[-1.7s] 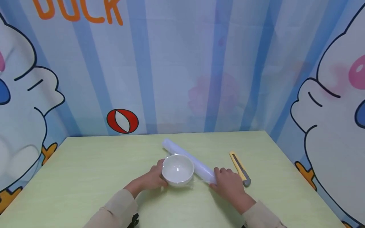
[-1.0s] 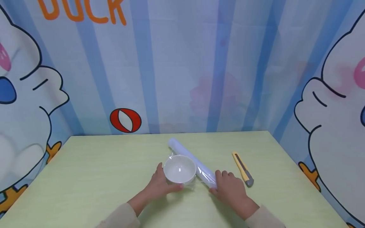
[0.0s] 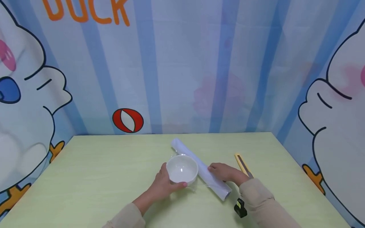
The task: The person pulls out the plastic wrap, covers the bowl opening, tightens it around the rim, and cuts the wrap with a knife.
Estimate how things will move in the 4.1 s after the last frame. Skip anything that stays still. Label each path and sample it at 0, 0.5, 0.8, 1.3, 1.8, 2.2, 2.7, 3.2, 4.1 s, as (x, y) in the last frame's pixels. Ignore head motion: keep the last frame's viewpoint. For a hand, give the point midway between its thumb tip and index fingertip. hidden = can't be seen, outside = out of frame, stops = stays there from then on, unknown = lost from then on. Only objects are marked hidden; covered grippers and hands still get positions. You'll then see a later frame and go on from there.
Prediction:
roll of plastic wrap: (200, 167) (203, 171) (205, 173) (207, 176) (207, 178) stops
right hand: (206, 166) (209, 170) (210, 174) (209, 175) (209, 178) (210, 173) (206, 170) (207, 169) (210, 170)

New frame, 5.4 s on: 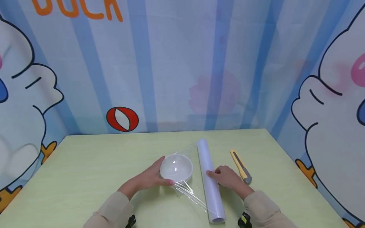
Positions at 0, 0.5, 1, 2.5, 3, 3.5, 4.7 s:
yellow utility knife: (241, 167) (241, 167) (241, 167) (241, 167) (240, 166) (238, 165) (227, 162)
right hand: (208, 170) (210, 171) (212, 171) (213, 171) (239, 165) (237, 169) (222, 160)

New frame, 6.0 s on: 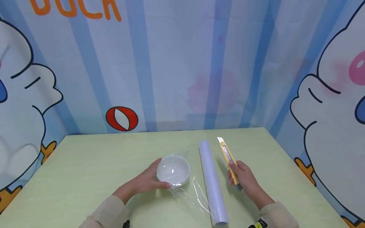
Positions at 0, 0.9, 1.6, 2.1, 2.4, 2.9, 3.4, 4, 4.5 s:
white bowl: (173, 172) (173, 172) (173, 172) (182, 172) stops
yellow utility knife: (230, 165) (232, 166) (233, 170) (234, 173) (237, 174) (236, 176) (227, 174) (206, 166) (201, 169)
left hand: (169, 166) (167, 165) (166, 165) (168, 156) (174, 147) (186, 145) (187, 150) stops
right hand: (225, 161) (226, 159) (227, 160) (226, 162) (228, 162) (228, 162) (219, 164) (202, 155) (197, 156)

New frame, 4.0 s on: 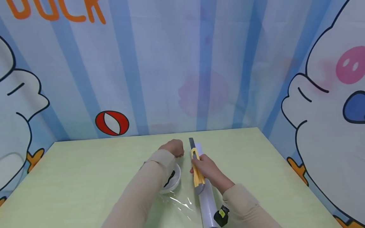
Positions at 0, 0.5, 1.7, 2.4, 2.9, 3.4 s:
yellow utility knife: (197, 170) (192, 172) (198, 175) (208, 189) (227, 214) hidden
right hand: (193, 158) (188, 159) (192, 165) (197, 181) (211, 202) unknown

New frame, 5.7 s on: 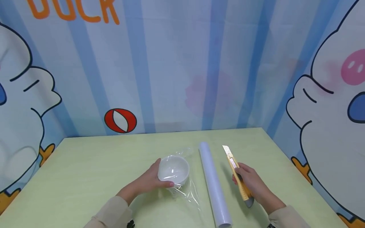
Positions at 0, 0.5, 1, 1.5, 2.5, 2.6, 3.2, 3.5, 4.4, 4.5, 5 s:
right hand: (229, 163) (233, 165) (236, 167) (235, 167) (240, 160) (239, 154) (193, 145) (185, 148) (184, 157) (183, 158) (186, 164)

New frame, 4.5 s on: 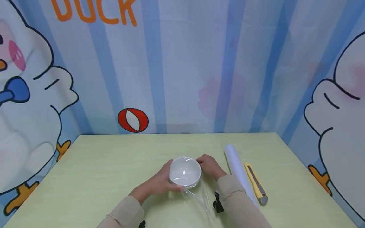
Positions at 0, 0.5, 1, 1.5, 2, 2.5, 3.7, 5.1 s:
clear plastic wrap sheet: (192, 181) (193, 181) (193, 182) (193, 181) (193, 181) (192, 180) (188, 175) (188, 175)
right hand: (194, 160) (197, 166) (197, 169) (197, 172) (203, 172) (198, 186) (199, 181) (196, 176)

